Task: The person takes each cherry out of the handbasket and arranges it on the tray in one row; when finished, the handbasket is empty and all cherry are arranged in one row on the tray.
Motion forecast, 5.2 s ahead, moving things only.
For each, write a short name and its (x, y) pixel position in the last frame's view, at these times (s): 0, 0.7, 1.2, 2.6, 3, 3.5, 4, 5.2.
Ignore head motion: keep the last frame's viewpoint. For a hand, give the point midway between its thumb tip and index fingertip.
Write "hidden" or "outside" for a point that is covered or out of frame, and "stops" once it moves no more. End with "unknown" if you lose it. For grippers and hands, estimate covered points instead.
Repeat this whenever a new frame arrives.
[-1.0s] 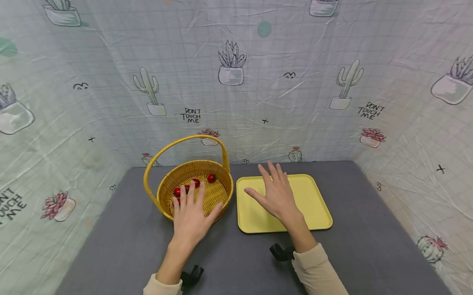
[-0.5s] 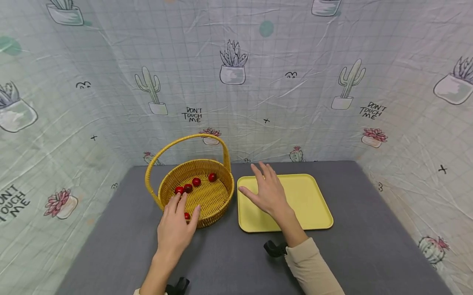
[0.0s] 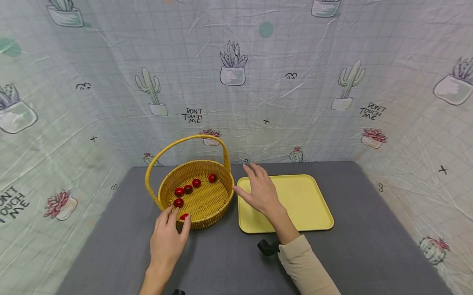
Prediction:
red cherry: (185, 217) (185, 217) (185, 217) hidden (184, 217) (184, 214) (186, 207) (217, 182)
right hand: (237, 176) (218, 180) (203, 186) (179, 210) (181, 218) (182, 218) (183, 210) (214, 184)

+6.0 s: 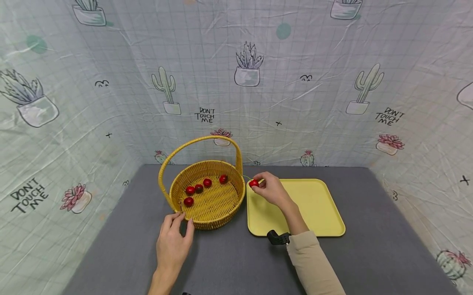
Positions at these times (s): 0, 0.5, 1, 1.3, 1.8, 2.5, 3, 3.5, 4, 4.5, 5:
right hand: (251, 185) (257, 190) (257, 191) (256, 190) (258, 188) (254, 181) (246, 177) (232, 177) (220, 175) (217, 173) (216, 178)

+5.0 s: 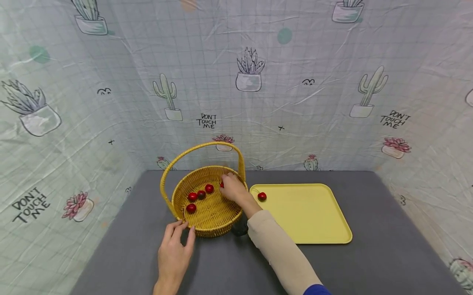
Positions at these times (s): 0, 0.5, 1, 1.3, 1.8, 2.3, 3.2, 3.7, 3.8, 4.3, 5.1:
red cherry: (222, 184) (221, 186) (220, 188) (218, 188) (216, 186) (222, 183) (252, 182) (266, 186) (269, 188) (273, 191) (271, 193)
right hand: (219, 184) (219, 187) (218, 189) (215, 189) (213, 187) (218, 185) (248, 185) (263, 188) (266, 189) (271, 192) (270, 194)

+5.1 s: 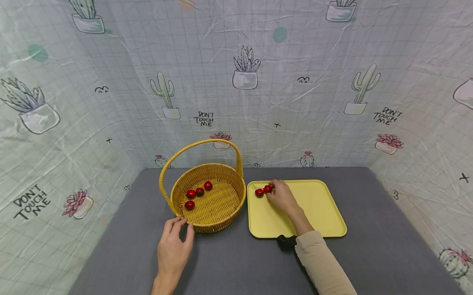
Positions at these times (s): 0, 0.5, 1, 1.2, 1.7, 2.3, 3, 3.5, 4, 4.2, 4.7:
right hand: (267, 190) (268, 190) (267, 184) (264, 181) (256, 177) (238, 179) (212, 188) (199, 198) (190, 203) (189, 204) (186, 211)

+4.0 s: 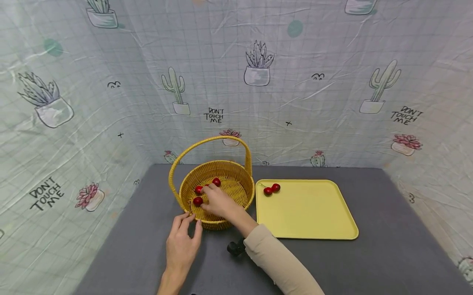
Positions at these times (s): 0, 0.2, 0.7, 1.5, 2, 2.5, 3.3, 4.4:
red cherry: (198, 201) (198, 201) (197, 202) (200, 206) (201, 205) (203, 200) (224, 190) (273, 182)
right hand: (199, 200) (197, 201) (194, 207) (196, 210) (198, 207) (199, 203) (219, 192) (268, 182)

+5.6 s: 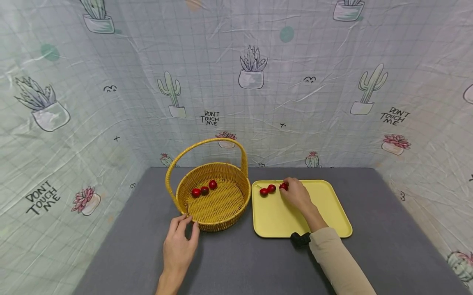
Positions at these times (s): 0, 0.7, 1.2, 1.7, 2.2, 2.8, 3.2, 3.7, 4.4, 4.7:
right hand: (281, 186) (280, 184) (270, 188) (270, 189) (271, 190) (271, 189) (269, 184) (255, 179) (225, 180) (219, 182)

